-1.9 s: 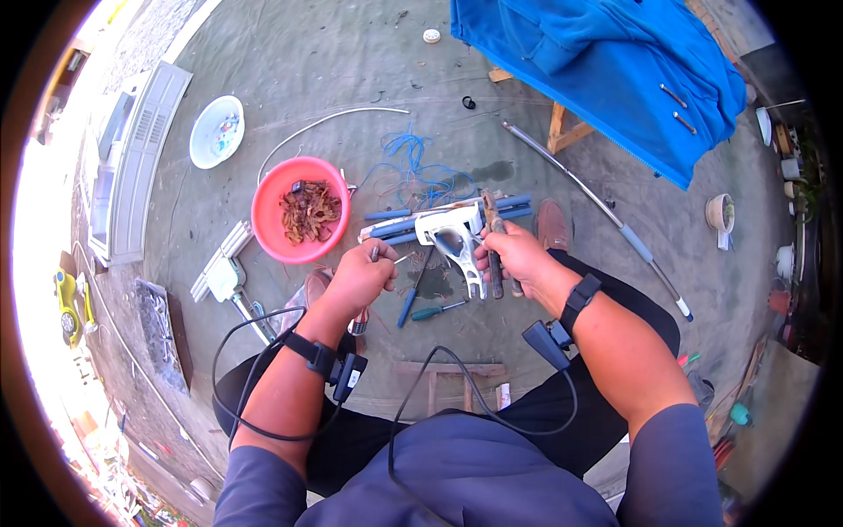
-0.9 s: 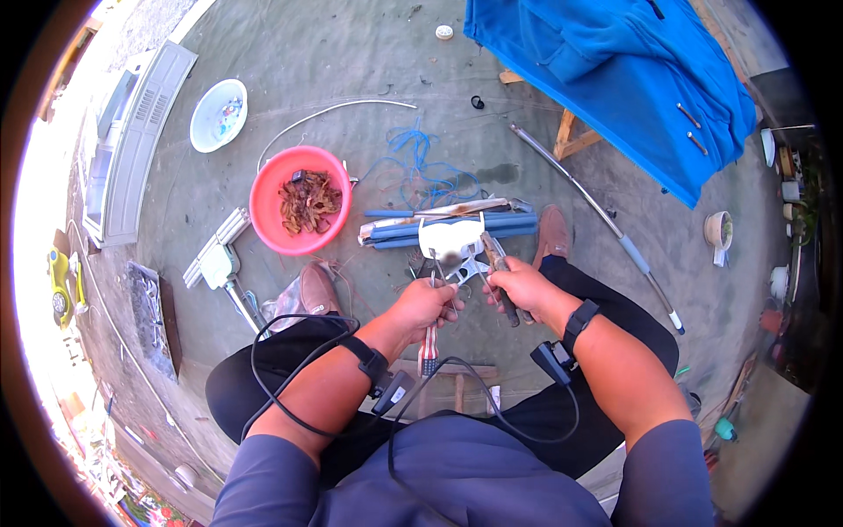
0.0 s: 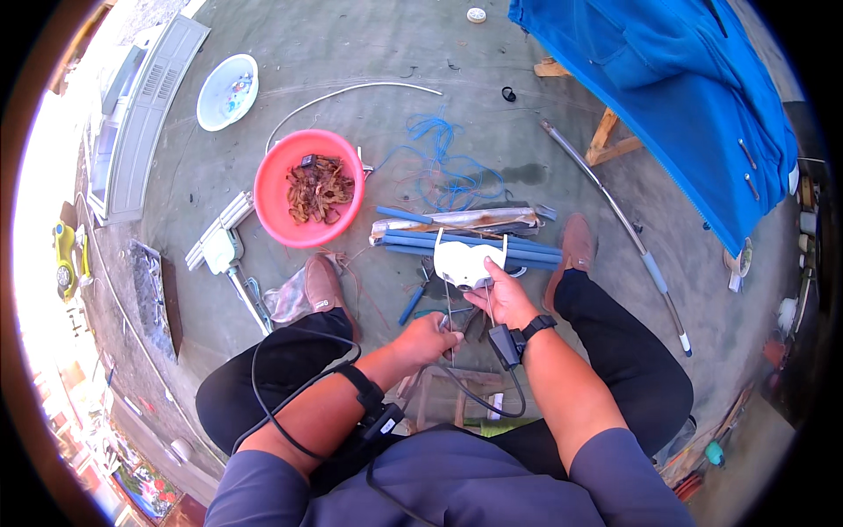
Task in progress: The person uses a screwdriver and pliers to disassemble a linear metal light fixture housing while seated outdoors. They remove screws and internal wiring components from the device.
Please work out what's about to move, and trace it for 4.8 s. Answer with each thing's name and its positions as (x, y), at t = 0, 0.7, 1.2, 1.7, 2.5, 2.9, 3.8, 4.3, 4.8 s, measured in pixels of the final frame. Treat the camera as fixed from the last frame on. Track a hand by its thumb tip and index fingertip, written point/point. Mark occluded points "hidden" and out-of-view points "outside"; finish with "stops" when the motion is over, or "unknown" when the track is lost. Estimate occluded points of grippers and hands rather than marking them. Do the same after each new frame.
stars-and-stripes screwdriver: (419, 375) (396, 353) (282, 336) (218, 335) (185, 338) (186, 308) (242, 236) (225, 162) (218, 167)
white mop bracket with blue rollers: (469, 258) (454, 297) (447, 340) (432, 210) (453, 250) (397, 62) (313, 3) stops
rust-stained mop sponge with metal rods: (457, 220) (412, 234) (349, 321) (269, 232) (223, 227) (216, 160) (266, 66) (296, 58) (338, 94)
left hand: (461, 334)/(455, 334) (427, 286)/(431, 303) (246, 227)/(286, 240) (156, 240)/(190, 239) (117, 263)/(143, 252) (131, 244)/(155, 232) (196, 179)/(222, 176) (240, 167)/(254, 161) (228, 170)/(246, 166)
right hand: (486, 257)/(472, 263) (498, 265)/(482, 268) (525, 277)/(515, 277) (519, 133)/(545, 137) (507, 217)/(536, 187) (442, 47)/(456, 22) (285, 264)/(273, 252) (362, 175)/(368, 174) (417, 171)/(438, 152)

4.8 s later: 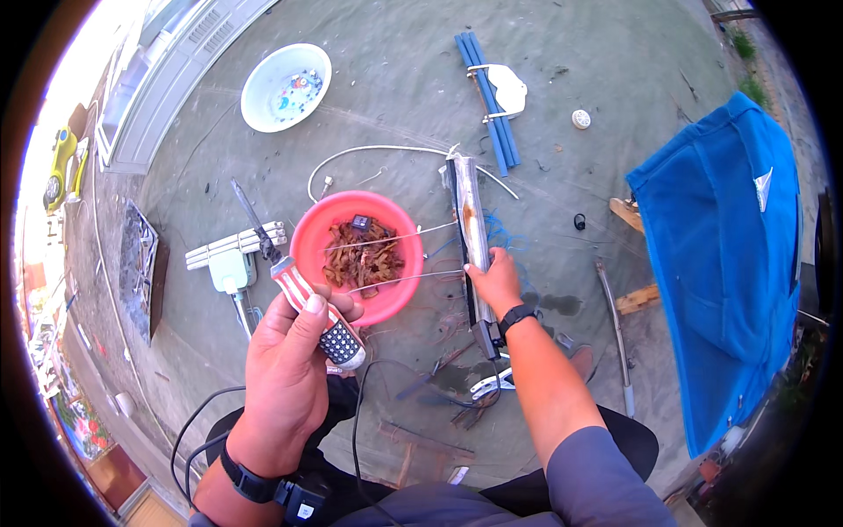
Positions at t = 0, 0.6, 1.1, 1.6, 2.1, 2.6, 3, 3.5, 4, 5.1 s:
stars-and-stripes screwdriver: (291, 279) (289, 279) (291, 289) (406, 327) (477, 378) (494, 410) (527, 414) (491, 418) (473, 455) (499, 492)
rust-stained mop sponge with metal rods: (473, 250) (466, 245) (485, 268) (536, 282) (530, 384) (547, 390) (588, 414) (651, 386) (658, 391) (657, 400)
left hand: (308, 296)/(329, 290) (306, 293)/(327, 287) (318, 307)/(335, 296) (451, 366)/(443, 342) (500, 407)/(501, 385) (522, 430)/(508, 420) (521, 434)/(517, 414) (465, 450)/(483, 399) (426, 476)/(447, 451) (448, 505)/(459, 474)
right hand: (468, 267)/(493, 252) (463, 263)/(471, 255) (485, 270)/(486, 258) (532, 321)/(542, 300) (516, 444)/(540, 413) (529, 432)/(553, 406) (553, 459)/(576, 393) (636, 395)/(657, 354) (644, 398)/(666, 355) (626, 423)/(648, 361)

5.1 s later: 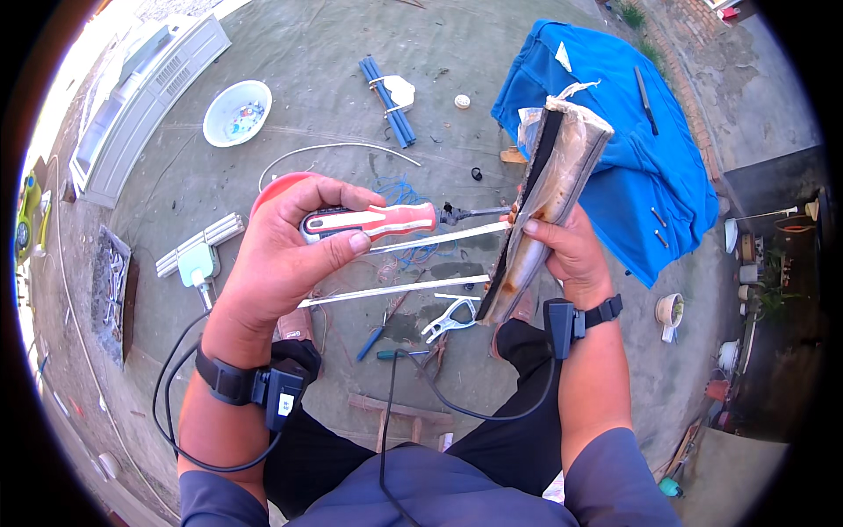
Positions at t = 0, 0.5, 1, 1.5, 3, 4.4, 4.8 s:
stars-and-stripes screwdriver: (406, 219) (407, 222) (397, 218) (398, 227) (384, 267) (399, 282) (387, 273)
rust-stained mop sponge with metal rods: (545, 204) (543, 208) (534, 216) (534, 215) (508, 229) (477, 204) (472, 203)
left hand: (371, 238)/(370, 203) (372, 258)/(370, 217) (362, 249)/(365, 215) (369, 243)/(367, 218) (366, 284)/(363, 264) (392, 303)/(391, 286) (385, 296)/(373, 264)
right hand: (526, 225)/(522, 184) (526, 224)/(522, 183) (518, 229)/(511, 193) (515, 232)/(513, 198) (482, 242)/(479, 223) (459, 175)/(452, 201) (457, 175)/(451, 196)

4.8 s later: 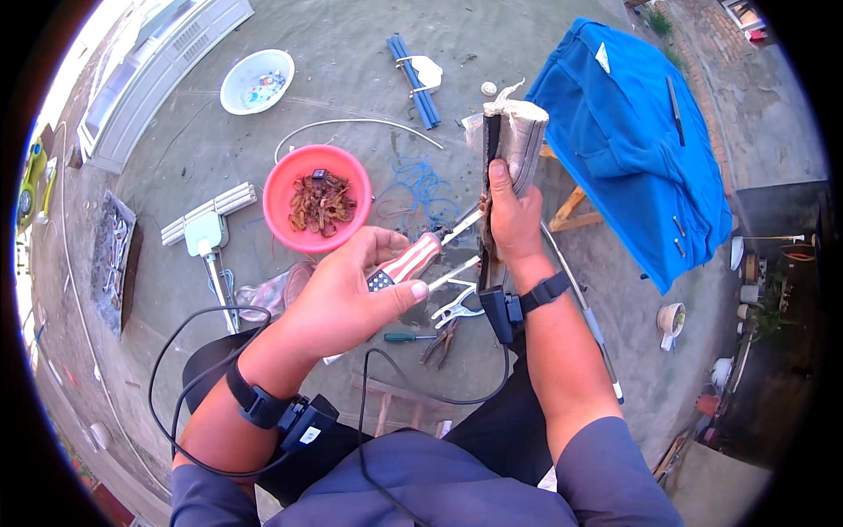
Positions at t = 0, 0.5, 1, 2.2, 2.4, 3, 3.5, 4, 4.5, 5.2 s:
stars-and-stripes screwdriver: (418, 254) (403, 230) (411, 240) (420, 225) (424, 226) (430, 227) (426, 229) (428, 227) (430, 222) (427, 219)
rust-stained mop sponge with metal rods: (506, 191) (513, 193) (514, 194) (528, 187) (527, 188) (533, 189) (533, 189) (536, 189) stops
left hand: (416, 278)/(402, 244) (381, 264)/(387, 225) (401, 259)/(398, 230) (384, 258)/(385, 215) (391, 257)/(393, 218) (401, 262)/(399, 221) (399, 268)/(393, 220) (407, 256)/(393, 215) (393, 220)/(395, 220) (369, 208)/(386, 221)
right hand: (495, 161)/(484, 181) (506, 160)/(492, 178) (506, 164)/(491, 180) (537, 156)/(520, 165) (539, 156)/(519, 163) (544, 156)/(524, 161) (542, 156)/(524, 158) (545, 154)/(522, 166) (550, 154)/(527, 164) (553, 155)/(527, 164)

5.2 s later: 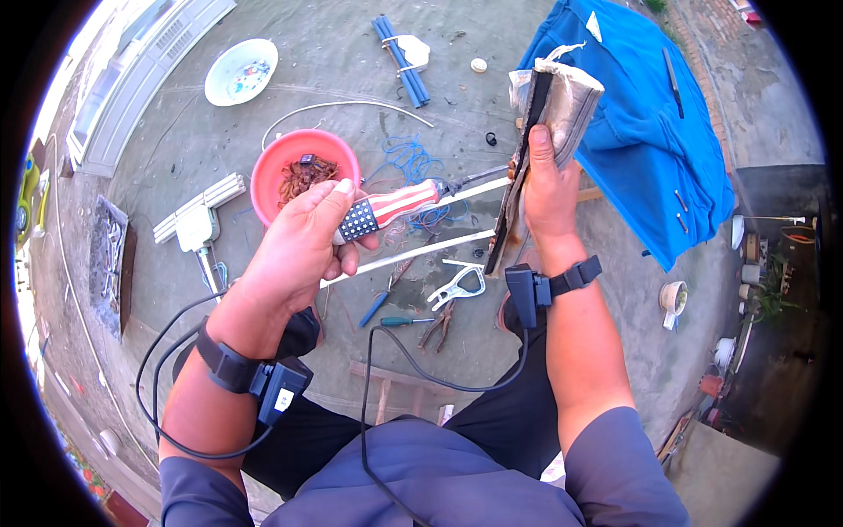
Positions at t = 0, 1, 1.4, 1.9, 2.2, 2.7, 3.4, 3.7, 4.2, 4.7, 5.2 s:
stars-and-stripes screwdriver: (412, 198) (412, 186) (411, 189) (406, 186) (405, 183) (401, 181) (413, 182) (413, 180) (414, 184) (426, 225) (436, 251)
rust-stained mop sponge with metal rods: (533, 161) (533, 162) (531, 161) (529, 168) (525, 170) (521, 174) (522, 183) (521, 183) (520, 187) (527, 189) (534, 188)
left hand: (351, 189)/(370, 202) (365, 192)/(358, 186) (361, 178)/(361, 185) (360, 186)/(354, 175) (354, 170)/(354, 182) (350, 169)/(349, 183) (368, 204)/(362, 173) (368, 204)/(362, 172) (365, 215)/(376, 174) (393, 260)/(396, 216) (414, 267)/(415, 269)
right hand: (544, 125)/(518, 137) (540, 125)/(519, 136) (535, 127)/(517, 133) (536, 126)/(511, 138) (531, 131)/(506, 144) (524, 130)/(502, 145) (539, 124)/(508, 144) (537, 125)/(506, 146) (534, 125)/(505, 150) (534, 136)/(510, 157) (541, 141)/(516, 165)

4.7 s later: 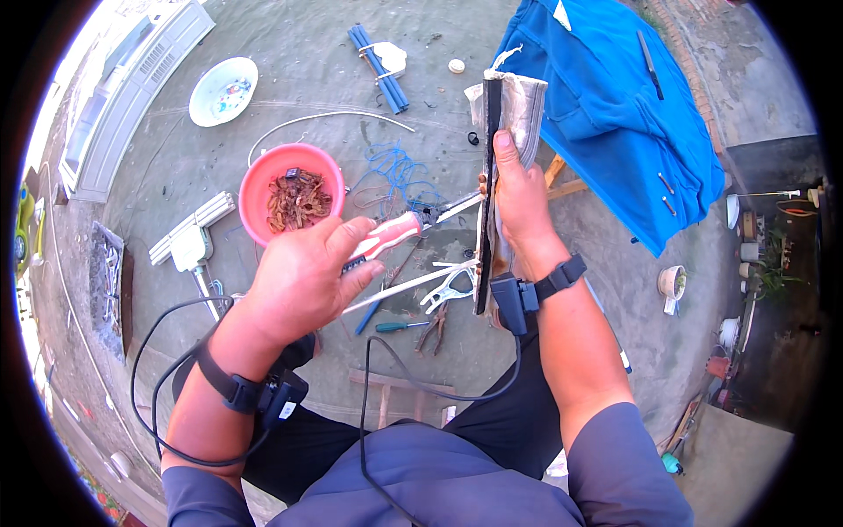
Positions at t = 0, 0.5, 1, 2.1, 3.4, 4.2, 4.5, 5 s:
stars-and-stripes screwdriver: (399, 229) (412, 254) (410, 247) (418, 264) (403, 239) (404, 223) stops
rust-stained mop sponge with metal rods: (502, 184) (508, 183) (496, 181) (488, 175) (498, 167) (506, 167) stops
left hand: (370, 266)/(368, 223) (389, 271)/(394, 273) (398, 301)/(415, 240) (413, 300)/(417, 251) (391, 272)/(371, 233) (377, 261)/(370, 221) (374, 245)/(368, 216) (383, 266)/(373, 228)
right hand: (502, 131)/(483, 154) (510, 134)/(489, 162) (489, 140)/(476, 159) (476, 141)/(470, 166) (491, 129)/(479, 150) (507, 123)/(490, 147) stops

